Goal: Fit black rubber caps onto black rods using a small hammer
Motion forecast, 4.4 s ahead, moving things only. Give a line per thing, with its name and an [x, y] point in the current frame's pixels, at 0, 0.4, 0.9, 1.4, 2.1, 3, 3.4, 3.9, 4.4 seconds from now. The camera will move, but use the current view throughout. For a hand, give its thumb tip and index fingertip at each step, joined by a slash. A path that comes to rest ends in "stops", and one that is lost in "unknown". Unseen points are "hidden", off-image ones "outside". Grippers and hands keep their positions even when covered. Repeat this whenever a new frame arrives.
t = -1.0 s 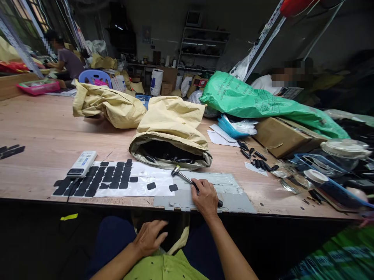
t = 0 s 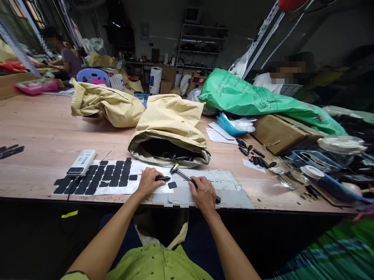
small hammer with black handle: [193, 182] [188, 186] [177, 194] [183, 194] [191, 181] stops
left hand: [165, 180]/[164, 177] [165, 181]/[164, 177] [164, 181]/[164, 179] [164, 181]/[165, 178] [161, 173]/[161, 182] [170, 225]/[168, 223] [150, 150]/[149, 151] [150, 151]/[148, 154] [153, 160]/[153, 159]
right hand: [192, 182]/[191, 177] [188, 188]/[186, 185] [181, 197]/[176, 187] [186, 197]/[181, 187] [191, 181]/[189, 176] stops

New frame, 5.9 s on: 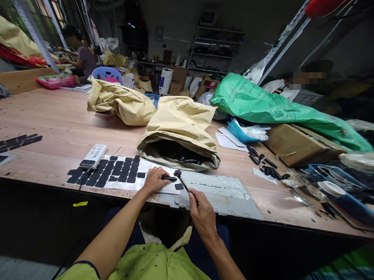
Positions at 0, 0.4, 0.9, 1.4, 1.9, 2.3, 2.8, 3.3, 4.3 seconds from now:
small hammer with black handle: [190, 193] [198, 186] [201, 186] [201, 186] [201, 185] [201, 186] [196, 187] [191, 190] [201, 181]
left hand: [170, 181]/[170, 178] [170, 181]/[169, 178] [171, 183]/[170, 181] [176, 226]/[177, 216] [189, 163]/[189, 159] [173, 176]/[173, 173] [173, 180]/[171, 176] [172, 180]/[171, 177] [173, 184]/[171, 182]
right hand: [191, 195]/[187, 190] [198, 186]/[197, 182] [199, 185]/[198, 181] [199, 185]/[198, 181] [199, 185]/[198, 181] [199, 185]/[198, 182] [196, 185]/[193, 183] [191, 188]/[188, 183] [199, 181]/[197, 177]

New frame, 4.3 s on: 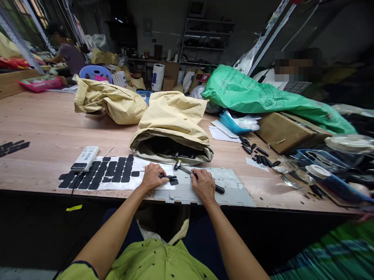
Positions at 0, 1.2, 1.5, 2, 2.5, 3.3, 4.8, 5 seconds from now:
small hammer with black handle: [196, 175] [197, 175] [197, 175] [187, 184] [188, 186] [197, 174] stops
short black rod: hidden [173, 162] [168, 174] [167, 173] [167, 174] [170, 176] hidden hidden
short black rod: hidden hidden hidden hidden hidden hidden [183, 157] [170, 169]
left hand: [168, 180]/[166, 178] [173, 164]/[172, 163] [168, 177]/[167, 174] [169, 178]/[167, 175] [169, 177]/[168, 174] [169, 177]/[168, 179] [182, 160]/[182, 158] [172, 170]/[172, 169]
right hand: [193, 175]/[192, 171] [193, 174]/[193, 170] [194, 174]/[193, 172] [185, 183]/[182, 181] [188, 184]/[186, 182] [193, 172]/[193, 170] stops

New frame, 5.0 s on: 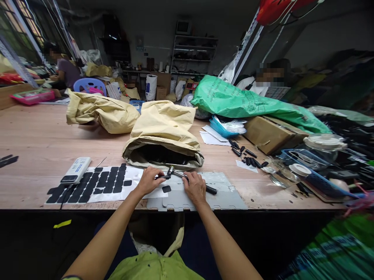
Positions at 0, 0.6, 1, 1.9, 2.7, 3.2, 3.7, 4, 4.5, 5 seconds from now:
small hammer with black handle: [189, 179] [183, 187] [176, 193] [187, 179] [187, 179] [186, 179] [187, 179] [187, 180] [177, 191] [186, 186]
short black rod: [162, 177] [158, 184] [156, 184] [159, 185] hidden hidden hidden hidden hidden hidden
left hand: [165, 178]/[165, 176] [160, 187]/[160, 184] [160, 186]/[160, 184] [160, 188]/[161, 185] [149, 162]/[151, 163] [149, 157]/[145, 159] [160, 183]/[160, 180] stops
right hand: [185, 178]/[184, 174] [180, 185]/[178, 181] [176, 192]/[173, 187] [183, 177]/[181, 174] [183, 177]/[182, 174] [183, 177]/[181, 174] [182, 177]/[181, 174] [182, 177]/[181, 175] [174, 188]/[172, 186] [182, 182]/[180, 180]

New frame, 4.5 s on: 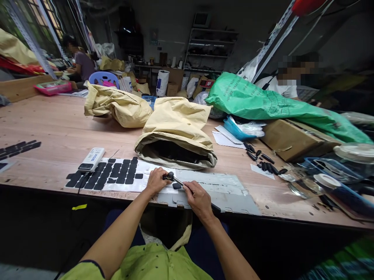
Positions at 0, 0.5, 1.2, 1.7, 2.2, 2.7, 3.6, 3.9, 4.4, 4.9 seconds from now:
small hammer with black handle: [188, 188] [197, 184] [197, 178] [198, 178] [198, 177] [197, 177] [197, 177] [197, 177] [190, 186] [188, 188]
short black rod: [168, 177] [168, 178] [170, 188] hidden hidden hidden hidden hidden hidden hidden
left hand: [170, 181]/[169, 178] [170, 180]/[169, 178] [173, 192]/[172, 189] [175, 222]/[176, 213] [175, 195]/[173, 193] [161, 154]/[162, 153] [168, 181]/[167, 177] stops
right hand: [185, 185]/[182, 182] [193, 180]/[191, 178] [193, 174]/[192, 172] [193, 174]/[192, 172] [193, 175]/[192, 172] [193, 175]/[192, 173] [193, 175]/[192, 173] [192, 175]/[191, 171] [187, 183]/[184, 181] [185, 185]/[182, 183]

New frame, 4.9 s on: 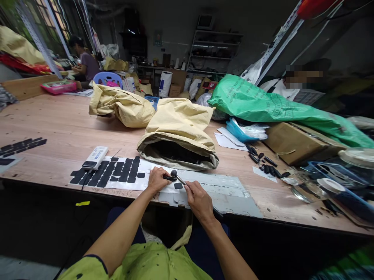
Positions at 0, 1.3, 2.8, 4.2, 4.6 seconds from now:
small hammer with black handle: [189, 188] [198, 178] [198, 178] [196, 180] [199, 175]
short black rod: [169, 178] [172, 215] hidden hidden hidden
left hand: [170, 181]/[170, 178] [171, 217]/[173, 212] [169, 180]/[168, 178] [168, 182]/[167, 180] [168, 183]/[168, 181]
right hand: [187, 185]/[183, 183] [193, 176]/[192, 173] [194, 176]/[192, 172] [192, 176]/[189, 173] [194, 174]/[192, 172]

